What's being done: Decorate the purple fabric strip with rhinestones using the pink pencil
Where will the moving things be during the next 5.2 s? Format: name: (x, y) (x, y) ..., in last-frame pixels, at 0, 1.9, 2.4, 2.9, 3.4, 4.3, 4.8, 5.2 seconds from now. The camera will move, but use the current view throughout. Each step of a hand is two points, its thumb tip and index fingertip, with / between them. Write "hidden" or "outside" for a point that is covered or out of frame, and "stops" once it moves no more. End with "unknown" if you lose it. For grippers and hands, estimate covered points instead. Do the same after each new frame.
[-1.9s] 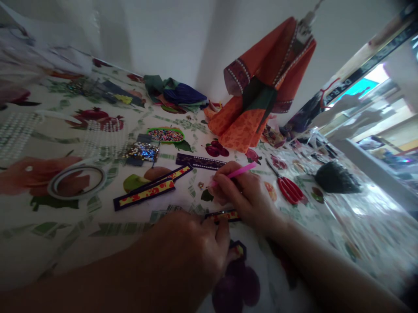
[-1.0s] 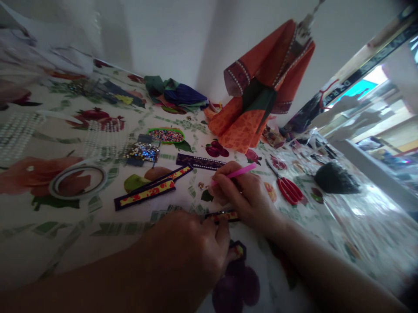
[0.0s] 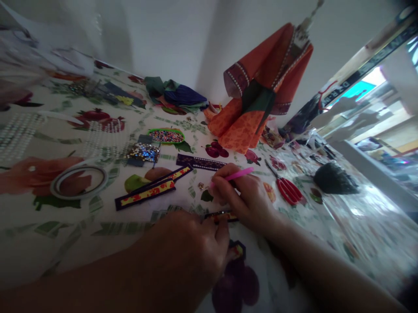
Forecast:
pink pencil: (233, 177) (246, 196) (249, 196) (252, 194) (245, 196) (235, 179) stops
left hand: (227, 244)/(221, 232) (215, 247)/(218, 240) (220, 245)/(220, 233) (214, 248)/(219, 234) (222, 242)/(221, 228) (220, 246)/(219, 228) stops
right hand: (215, 180)/(216, 191) (232, 204)/(236, 210) (232, 204)/(235, 210) (233, 203)/(235, 209) (230, 205)/(234, 211) (217, 183)/(217, 189) (215, 183)/(216, 190) (218, 180)/(218, 186)

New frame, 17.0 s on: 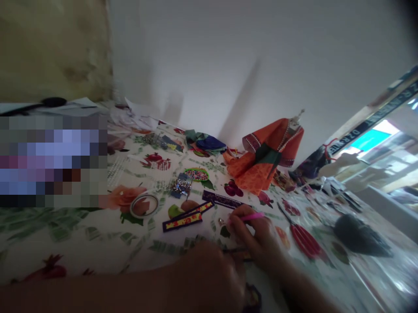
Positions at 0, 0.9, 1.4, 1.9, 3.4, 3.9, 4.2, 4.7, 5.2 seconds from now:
pink pencil: (246, 218) (248, 219) (250, 218) (255, 217) (247, 215) stops
left hand: (241, 290)/(232, 271) (248, 300)/(232, 274) (241, 290)/(232, 275) (242, 289)/(238, 265) (237, 286)/(239, 264) (234, 285)/(237, 265) (235, 287)/(237, 268) (232, 286)/(238, 265) (235, 293)/(239, 259)

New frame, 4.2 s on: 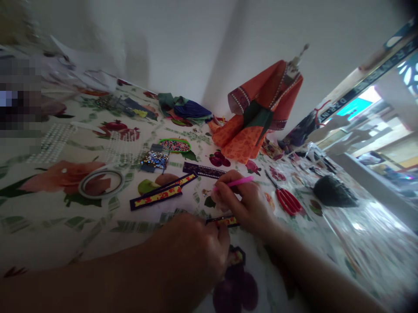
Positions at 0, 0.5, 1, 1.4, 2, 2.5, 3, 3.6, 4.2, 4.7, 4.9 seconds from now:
left hand: (219, 251)/(221, 235) (216, 251)/(222, 232) (219, 256)/(223, 227) (221, 254)/(223, 229) (218, 254)/(222, 231) (217, 253)/(221, 231) (218, 253)/(222, 231) (218, 253)/(221, 230) (218, 252)/(222, 230) (223, 252)/(222, 231) (230, 251)/(223, 229)

